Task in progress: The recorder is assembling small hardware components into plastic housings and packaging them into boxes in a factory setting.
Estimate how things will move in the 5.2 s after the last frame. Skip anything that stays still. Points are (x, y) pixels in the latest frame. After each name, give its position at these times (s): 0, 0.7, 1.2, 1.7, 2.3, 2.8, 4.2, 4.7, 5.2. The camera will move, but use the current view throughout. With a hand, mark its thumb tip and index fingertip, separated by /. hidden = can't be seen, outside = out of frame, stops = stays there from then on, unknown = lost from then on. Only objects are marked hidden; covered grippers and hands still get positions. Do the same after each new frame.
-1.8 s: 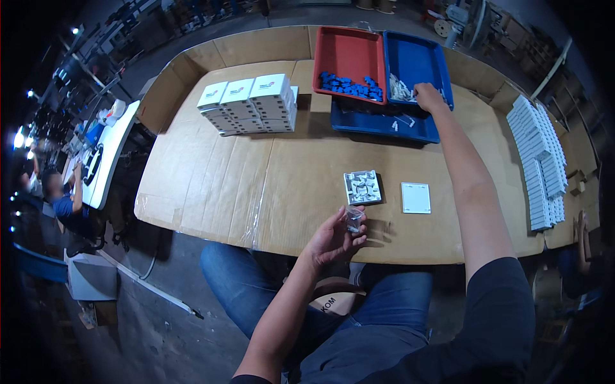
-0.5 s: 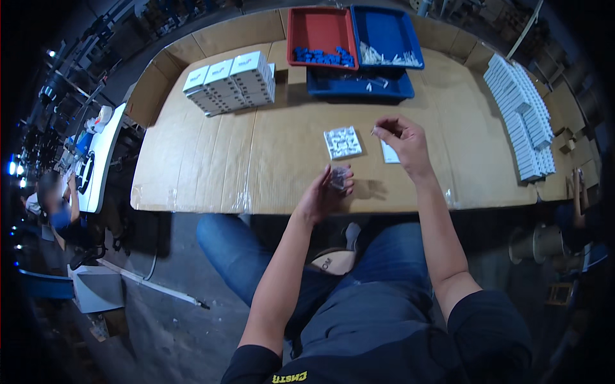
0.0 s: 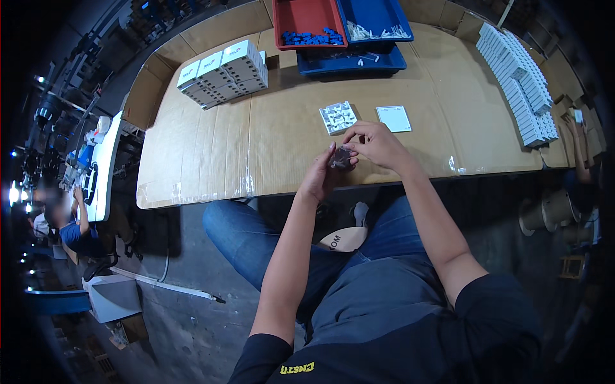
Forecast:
small white wall plug: hidden hidden hidden hidden hidden (391, 0) (340, 150) hidden hidden
right hand: (349, 146)/(348, 143) (337, 144)/(335, 153) (353, 119)/(350, 124) (394, 33)/(389, 31) (389, 32)/(387, 31) (397, 8)/(396, 1) (346, 147)/(343, 144) (340, 148)/(337, 154) (351, 112)/(348, 114)

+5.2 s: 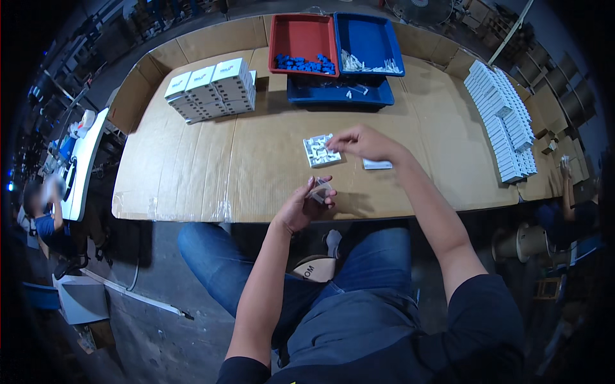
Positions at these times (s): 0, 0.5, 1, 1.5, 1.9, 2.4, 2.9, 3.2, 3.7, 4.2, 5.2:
thin translucent sleeve: hidden hidden hidden (346, 70) (350, 47) (371, 46) (328, 167) (319, 181) hidden hidden hidden
left hand: (310, 178)/(328, 179) (305, 173)/(324, 173) (306, 173)/(326, 173) (306, 174)/(327, 174) (307, 174)/(327, 173) (303, 174)/(323, 175) (305, 175)/(324, 175) (307, 175)/(325, 178) (312, 178)/(326, 180) (317, 198)/(326, 200) (310, 193)/(312, 190)
right hand: (333, 146)/(330, 147) (347, 68)/(346, 66) (346, 66)/(347, 66) (341, 65)/(345, 66) (348, 45)/(350, 47) (378, 46)/(375, 38) (338, 164)/(337, 159) (325, 174)/(324, 171) (325, 188)/(326, 187) (331, 200)/(335, 194) (328, 194)/(325, 190)

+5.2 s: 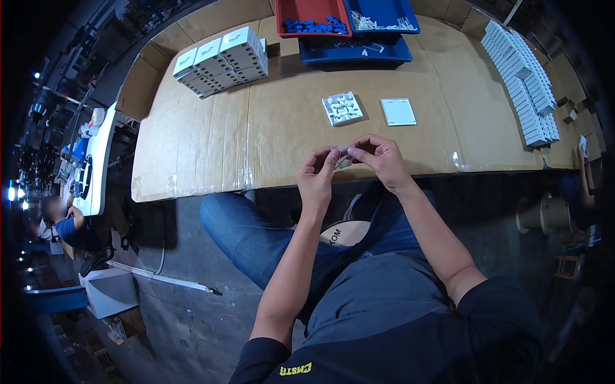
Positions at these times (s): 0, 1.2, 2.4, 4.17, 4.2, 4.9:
small clear plastic bag: (343, 157) (345, 162) (344, 161) (343, 155) (343, 154) (351, 125)
left hand: (334, 152)/(336, 149) (338, 154)/(339, 151) (330, 156)/(331, 152) (340, 158)/(339, 149) (340, 158)/(340, 149) (344, 132)/(342, 122)
right hand: (353, 152)/(349, 149) (349, 153)/(346, 151) (353, 160)/(350, 153) (352, 158)/(349, 146) (352, 158)/(348, 146) (361, 125)/(360, 120)

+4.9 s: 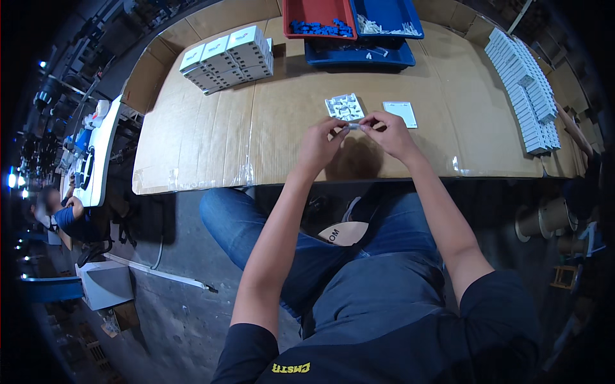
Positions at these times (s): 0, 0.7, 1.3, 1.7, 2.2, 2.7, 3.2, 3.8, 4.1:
small clear plastic bag: (353, 126) (345, 109) stops
blue plastic connector: hidden hidden hidden hidden hidden hidden outside outside (383, 2)
left hand: (345, 133)/(344, 123) (336, 115)/(335, 109) (341, 130)/(337, 115) (342, 129)/(338, 115) (352, 130)/(328, 98) (352, 131)/(330, 100) (353, 131)/(329, 101) (351, 129)/(329, 98) (348, 128)/(328, 98)
right hand: (362, 126)/(361, 122) (354, 108)/(353, 106) (358, 112)/(358, 109) (362, 112)/(360, 109) (348, 34)/(345, 33) (319, 27)/(314, 22) (319, 8)/(320, 5) outside (408, 2)/outside

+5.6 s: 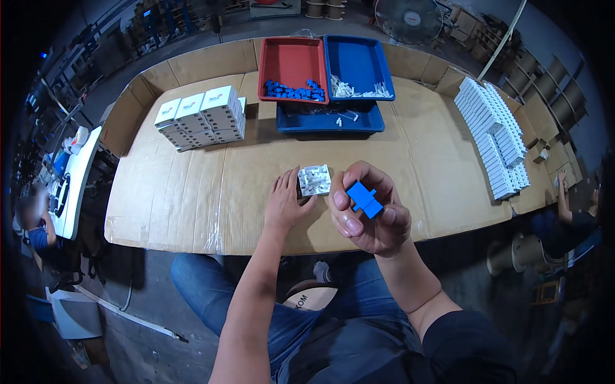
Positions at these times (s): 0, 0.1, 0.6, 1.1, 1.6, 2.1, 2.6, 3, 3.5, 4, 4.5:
small clear plastic bag: (314, 182) (314, 182) (314, 182) (314, 182) (314, 182) (314, 182) (314, 182) (314, 182) (314, 183) (308, 229) (311, 236)
white plastic housing base: (314, 180) (314, 180) (314, 180) (314, 180) (314, 180) (314, 180) (314, 180) (314, 180) (314, 179) (309, 235) (313, 241)
white square housing lid: (366, 185) (366, 185) (366, 185) (366, 185) (366, 185) (366, 185) (366, 185) (368, 189) (380, 188) (371, 203) (343, 212)
blue plastic connector: (364, 199) (368, 197) (366, 188) (366, 174) (319, 168) (304, 173) (303, 170) (303, 170) (305, 167) (323, 242) (329, 249)
right hand: (390, 219)/(342, 176) (394, 214)/(343, 176) (390, 205)/(349, 159) (383, 193)/(360, 148) (319, 175)/(321, 163) (310, 177)/(306, 168) (314, 188)/(311, 171) (372, 207)/(371, 183) (385, 188)/(393, 173) (379, 208)/(367, 192) (369, 197)/(338, 194)

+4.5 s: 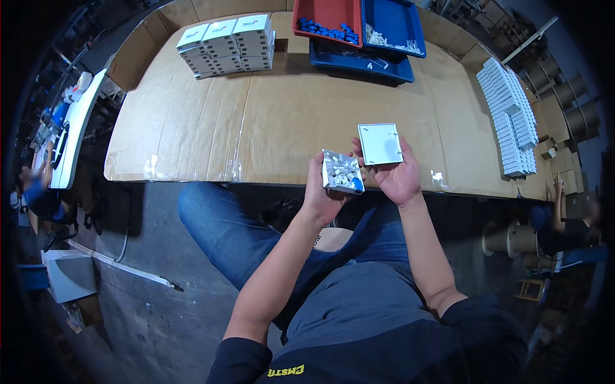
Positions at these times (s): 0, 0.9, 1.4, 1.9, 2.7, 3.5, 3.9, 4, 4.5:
white plastic housing base: (342, 173) (345, 174) (348, 176) (346, 180) (346, 180) (341, 168) (361, 155) (365, 163) (356, 169)
white square housing lid: (380, 144) (373, 152) (350, 154) (342, 164) (338, 171) (345, 168) (373, 160) (373, 173) (367, 176)
left hand: (319, 154)/(351, 155) (323, 153)/(356, 158) (323, 154)/(354, 159) (325, 155)/(352, 157) (326, 153)/(352, 162) (341, 155)/(348, 146) (356, 170)/(343, 143) (357, 171)/(344, 142) (353, 178)/(353, 160)
right hand: (404, 136)/(372, 128) (386, 140)/(363, 135) (359, 159)/(345, 147) (349, 170)/(338, 157) (347, 171)/(338, 156) (353, 173)/(356, 154) (380, 160)/(385, 146) (370, 170)/(373, 157) (368, 182)/(366, 164)

